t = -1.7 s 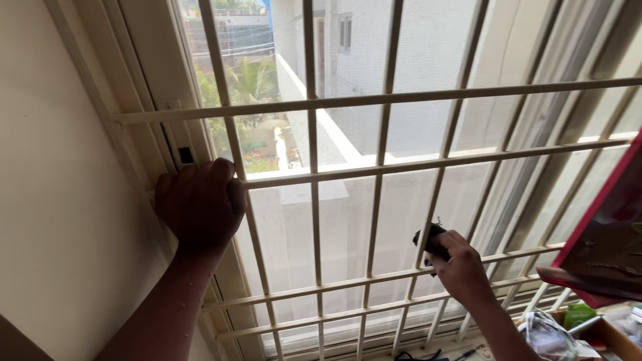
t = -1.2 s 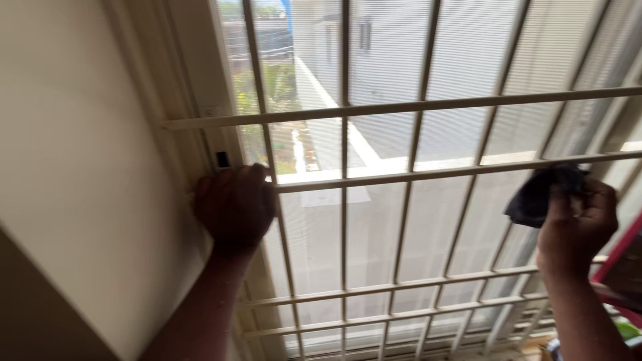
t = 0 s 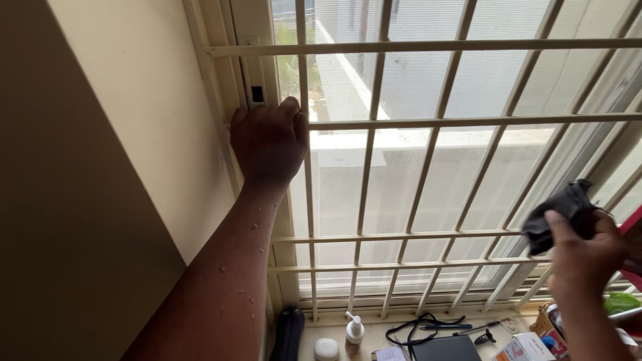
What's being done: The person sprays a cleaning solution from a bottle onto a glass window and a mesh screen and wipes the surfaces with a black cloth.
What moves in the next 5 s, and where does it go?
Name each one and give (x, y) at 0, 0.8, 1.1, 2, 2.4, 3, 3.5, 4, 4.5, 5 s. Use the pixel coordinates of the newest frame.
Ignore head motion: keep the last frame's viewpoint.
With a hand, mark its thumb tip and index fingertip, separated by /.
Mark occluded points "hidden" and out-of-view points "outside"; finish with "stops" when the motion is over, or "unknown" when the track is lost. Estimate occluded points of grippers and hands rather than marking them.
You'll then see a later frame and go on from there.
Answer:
black cloth: (558, 216) (441, 198) (425, 179) (418, 155) (403, 221) (431, 169) (402, 247) (392, 249) (381, 246) (371, 248)
left hand: (296, 111)/(295, 112) (291, 114)/(293, 120) (288, 116)/(290, 125) (289, 116)/(291, 123) (288, 114)/(290, 124) (289, 115)/(289, 122) (284, 120)/(287, 127) stops
right hand: (553, 218)/(569, 213) (436, 205)/(442, 195) (429, 184)/(424, 172) (416, 148)/(439, 142) (405, 213)/(419, 212) (438, 169)/(439, 159) (402, 257)/(401, 238) (387, 261)/(383, 249) (376, 251)/(370, 238) (378, 255)/(368, 243)

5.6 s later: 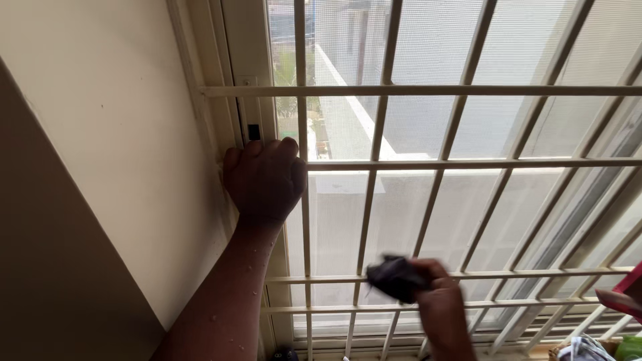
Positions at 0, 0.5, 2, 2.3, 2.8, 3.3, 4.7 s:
black cloth: (395, 278) (363, 218) (370, 209) (363, 267) (324, 289) (338, 290) (301, 289)
left hand: (288, 152)/(289, 160) (292, 152)/(289, 152) (295, 147)/(294, 152) (297, 143)/(297, 145) (293, 144)/(297, 149) (296, 147)/(294, 149) (295, 151)/(294, 149)
right hand: (405, 277)/(405, 257) (366, 216)/(378, 209) (374, 229)/(362, 209) (367, 279)/(357, 262) (333, 296)/(326, 279) (345, 294)/(337, 279) (307, 292)/(298, 281)

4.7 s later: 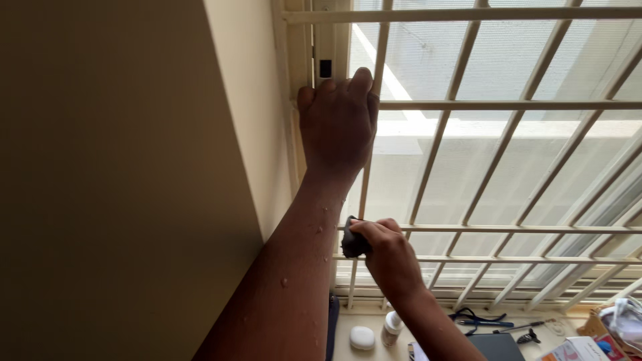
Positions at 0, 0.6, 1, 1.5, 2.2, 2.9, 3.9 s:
black cloth: (354, 239) (353, 244) (350, 243) (349, 236) (340, 236) hidden (369, 208)
left hand: (368, 88)/(366, 87) (383, 107)/(372, 92) (395, 107)/(374, 86) (366, 110)/(357, 112) (314, 185)/(307, 165) (339, 126)/(328, 73) (332, 109)/(331, 79)
right hand: (360, 242)/(352, 231) (346, 248)/(340, 234) (357, 240)/(345, 233) (360, 234)/(343, 224) (334, 227)/(332, 233) (329, 219)/(328, 218) (369, 222)/(354, 212)

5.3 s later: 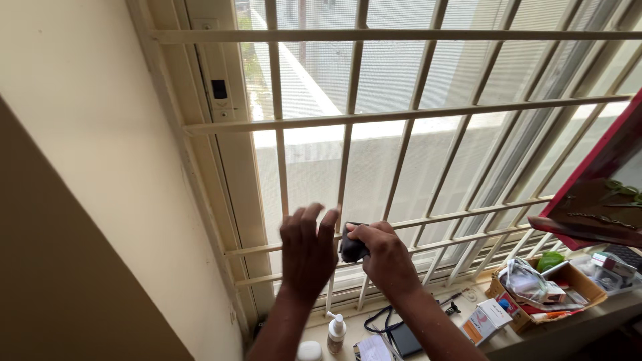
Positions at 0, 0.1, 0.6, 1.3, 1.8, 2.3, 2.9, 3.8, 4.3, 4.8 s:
black cloth: (352, 244) (363, 247) (411, 237) (417, 232) (403, 236) (440, 228) (460, 226) (490, 222) (480, 225) (522, 201)
left hand: (326, 225)/(334, 207) (322, 238)/(328, 221) (327, 222)/(332, 229) (324, 220)/(330, 231) (329, 219)/(330, 234) (326, 219)/(329, 230) (323, 220)/(327, 230) stops
right hand: (368, 252)/(353, 237) (372, 244)/(358, 233) (425, 244)/(415, 222) (429, 235)/(420, 215) (417, 245)/(405, 222) (455, 236)/(446, 219) (480, 228)/(463, 216) (496, 226)/(489, 204) (491, 236)/(481, 208) (531, 206)/(528, 186)

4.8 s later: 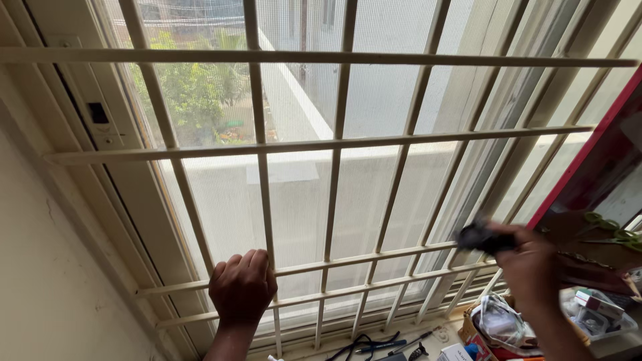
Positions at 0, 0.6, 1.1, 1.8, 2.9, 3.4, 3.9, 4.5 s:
black cloth: (483, 239) (461, 234) (468, 225) (476, 181) (454, 210) (463, 174) (434, 236) (459, 181)
right hand: (492, 244)/(487, 222) (477, 250)/(475, 217) (480, 247)/(480, 216) (488, 198)/(482, 167) (444, 222)/(442, 197) (469, 171)/(463, 159) (431, 242)/(425, 227) (457, 183)/(451, 175)

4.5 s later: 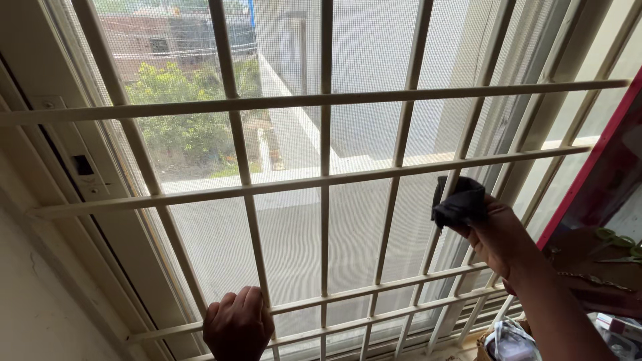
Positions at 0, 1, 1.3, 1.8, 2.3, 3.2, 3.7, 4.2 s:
black cloth: (458, 204) (392, 277) (415, 196) (408, 302) (381, 360) (314, 352) (307, 341) (305, 356)
left hand: (256, 291)/(255, 306) (258, 295)/(258, 306) (258, 297)/(259, 307) (258, 295)/(258, 305) (263, 296)/(260, 304) (298, 340)/(277, 338) (293, 324)/(283, 315) (290, 326)/(287, 318)
right hand: (457, 206)/(451, 197) (391, 273)/(386, 267) (416, 199)/(411, 185) (405, 299)/(396, 289) (416, 355)/(377, 325) (328, 355)/(325, 323) outside outside

